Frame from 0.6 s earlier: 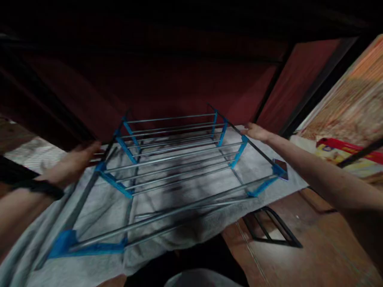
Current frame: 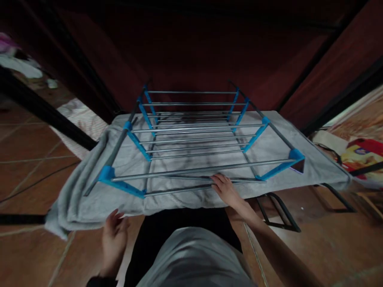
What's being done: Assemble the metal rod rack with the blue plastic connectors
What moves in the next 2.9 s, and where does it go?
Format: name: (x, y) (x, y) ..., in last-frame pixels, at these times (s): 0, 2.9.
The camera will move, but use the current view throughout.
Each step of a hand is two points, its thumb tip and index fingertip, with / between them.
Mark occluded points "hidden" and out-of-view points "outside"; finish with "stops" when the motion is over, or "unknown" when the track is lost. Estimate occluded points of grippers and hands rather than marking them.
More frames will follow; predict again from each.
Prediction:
thin silver metal rod: (206, 178) (200, 196)
left hand: (129, 216)/(119, 212) (129, 205)/(138, 199)
right hand: (214, 186)/(210, 181) (211, 199)/(200, 194)

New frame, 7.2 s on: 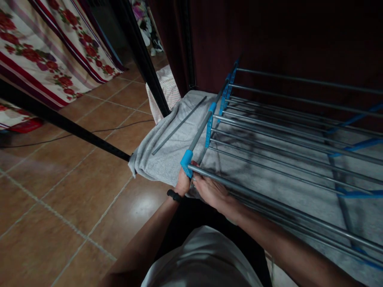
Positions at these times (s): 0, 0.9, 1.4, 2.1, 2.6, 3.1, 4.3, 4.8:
metal rod rack with blue connectors: hidden hidden hidden (282, 156) (280, 157) (275, 154) hidden (265, 141)
thin silver metal rod: (266, 214) hidden hidden (279, 216) (275, 211) (267, 208) (250, 199) (250, 198)

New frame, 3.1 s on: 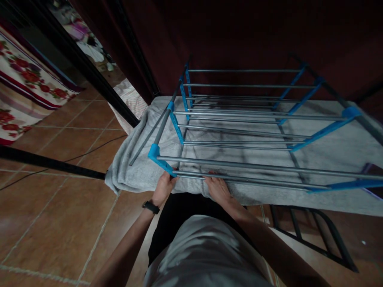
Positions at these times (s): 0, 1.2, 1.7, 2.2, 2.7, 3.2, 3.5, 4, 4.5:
metal rod rack with blue connectors: (233, 134) hidden (226, 126) (233, 127) stops
thin silver metal rod: (239, 179) (226, 177) (227, 176) (236, 176) hidden hidden hidden hidden hidden
right hand: (208, 182)/(204, 176) (204, 181)/(200, 176) (203, 180)/(199, 176) (210, 205)/(201, 205) (233, 150)/(223, 147) (209, 143)/(205, 145) stops

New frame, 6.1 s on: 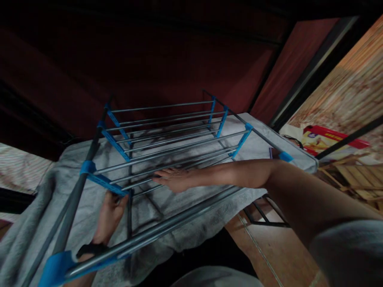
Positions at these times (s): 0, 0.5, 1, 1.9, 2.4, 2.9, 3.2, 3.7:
metal rod rack with blue connectors: (177, 155) (182, 154) stops
right hand: (170, 187)/(155, 183) (301, 115)/(291, 113) unknown

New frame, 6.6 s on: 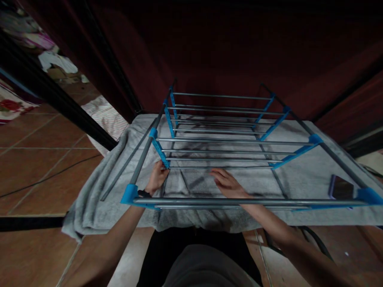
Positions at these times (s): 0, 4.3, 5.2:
metal rod rack with blue connectors: (220, 147) (231, 158) (231, 158)
right hand: (216, 180)/(207, 176) (202, 199)/(196, 196) (193, 226)/(194, 225)

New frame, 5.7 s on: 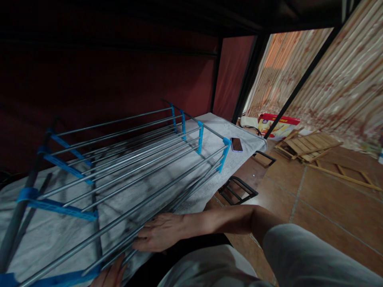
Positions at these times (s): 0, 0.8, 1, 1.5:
thin silver metal rod: (178, 203) (171, 210) (171, 214) (169, 212)
right hand: (140, 248)/(141, 246) (147, 237)/(141, 236) (147, 233)/(140, 231) (147, 230)/(139, 229)

